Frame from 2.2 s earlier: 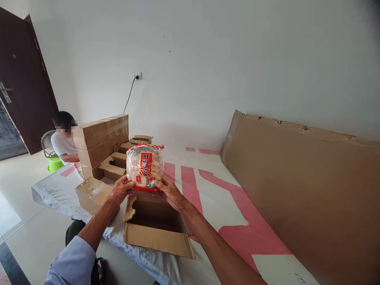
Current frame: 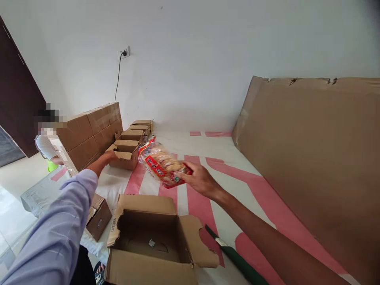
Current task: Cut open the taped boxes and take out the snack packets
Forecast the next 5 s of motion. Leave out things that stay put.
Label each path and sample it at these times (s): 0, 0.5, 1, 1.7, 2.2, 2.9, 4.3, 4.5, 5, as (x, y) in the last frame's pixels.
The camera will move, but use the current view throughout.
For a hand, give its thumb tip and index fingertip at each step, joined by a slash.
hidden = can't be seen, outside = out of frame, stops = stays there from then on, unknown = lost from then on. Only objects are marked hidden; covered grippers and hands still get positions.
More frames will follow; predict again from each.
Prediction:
red rice cracker packet: (163, 165) (133, 173) stops
open cardboard box with wide flaps: (153, 239) (159, 235) (109, 176) (113, 171) (108, 175) stops
green-handled knife: (236, 258) (236, 258) (236, 258) (236, 258) (235, 272) (199, 242) (166, 239) (166, 240) (165, 242)
small taped cardboard box: (97, 215) (97, 215) (97, 215) (97, 215) (97, 215) (117, 228) (141, 245) stops
left hand: (123, 151)/(120, 153) (140, 260)/(142, 260) (102, 185)/(97, 185) (113, 174)/(108, 171) unknown
right hand: (175, 172)/(173, 167) (146, 176)/(143, 173) (132, 170)/(132, 168) (200, 200)/(198, 195) (244, 276)/(250, 273) (208, 249)/(209, 250) (178, 244)/(179, 240) (177, 245)/(179, 241) (165, 241)/(173, 237)

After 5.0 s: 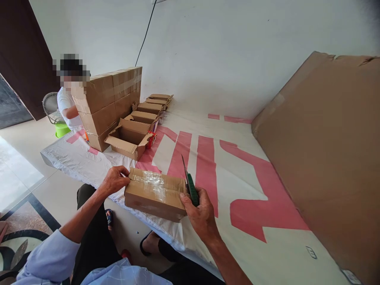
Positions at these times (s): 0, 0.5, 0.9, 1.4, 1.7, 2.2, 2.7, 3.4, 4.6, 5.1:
green-handled knife: (191, 188) (195, 192) (196, 193) (197, 192) (196, 191) (193, 188) (174, 183) (168, 179) hidden (167, 179)
left hand: (127, 182)/(129, 179) (129, 179)/(128, 179) (130, 179)/(131, 179) (130, 172)/(129, 176) (134, 174)/(130, 175) (130, 181)/(126, 174) (133, 185)/(136, 182) (130, 187)/(138, 181) (130, 189)/(139, 179) (131, 188)/(138, 178)
right hand: (181, 191)/(186, 190) (183, 195)/(188, 195) (183, 196)/(188, 194) (184, 195)/(190, 194) (185, 194)/(190, 193) (184, 189)/(187, 190) (177, 187)/(175, 190) (173, 182)/(173, 188) unknown

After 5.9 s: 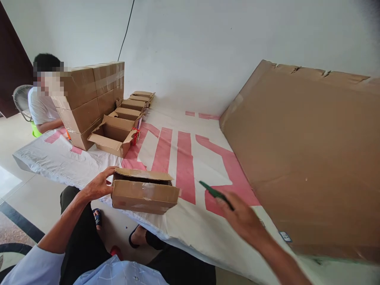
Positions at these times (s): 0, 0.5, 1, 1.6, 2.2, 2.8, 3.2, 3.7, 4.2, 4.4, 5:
green-handled knife: (218, 196) (231, 223) stops
small taped cardboard box: (144, 192) (151, 193) (148, 190) (149, 194) (145, 196) (155, 196) stops
green and white drink carton: hidden (149, 198) (149, 198) (149, 198) (140, 195) (151, 180) (156, 184) (157, 177) (153, 161) stops
left hand: (120, 189)/(126, 173) (120, 204)/(123, 165) (121, 209)/(125, 166) (119, 210)/(125, 171) (121, 204)/(124, 167) (130, 202)/(134, 166) (123, 197)/(117, 162) (140, 184)/(142, 166) (155, 170)/(155, 161) (154, 170)/(154, 163) (151, 175)/(153, 164)
right hand: (219, 198)/(214, 194) (188, 198)/(189, 184) (158, 209)/(163, 177) (158, 216)/(164, 183) (153, 199)/(150, 198) (155, 183)/(151, 176) (161, 183)/(157, 177) (158, 170)/(158, 160) (155, 168)/(148, 157) (149, 173)/(143, 161) (147, 173)/(143, 163)

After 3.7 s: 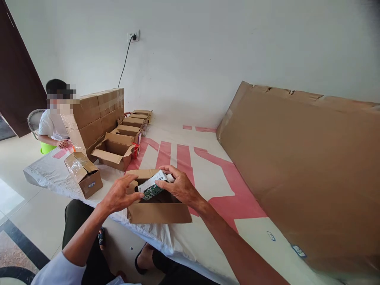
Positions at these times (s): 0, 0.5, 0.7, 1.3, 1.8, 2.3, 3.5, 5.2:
green and white drink carton: (154, 184) (149, 170) (148, 170) (148, 170) (148, 171) (149, 162) (148, 159) (147, 174)
left hand: (141, 194)/(143, 177) (153, 179)/(154, 172) (153, 180)/(153, 174) (151, 185)/(153, 175) (151, 185)/(153, 175) (150, 176)/(151, 161) (149, 173)/(150, 159) (115, 166)/(111, 156)
right hand: (157, 181)/(157, 171) (153, 178)/(148, 169) (149, 183)/(144, 173) (147, 183)/(144, 175) (148, 183)/(144, 175) (147, 174)/(145, 167) (145, 170)/(144, 164) (148, 185)/(144, 179)

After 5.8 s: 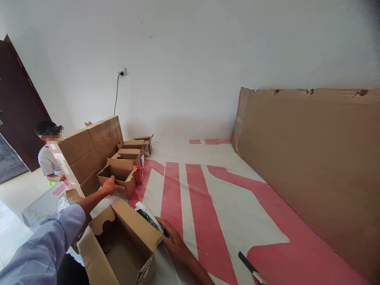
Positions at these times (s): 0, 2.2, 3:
open cardboard box with wide flaps: (118, 179) (112, 172) (112, 172)
small taped cardboard box: (120, 245) (112, 203) (116, 186)
left hand: (124, 188)/(116, 184) (102, 214)/(104, 215) (113, 192)/(116, 191)

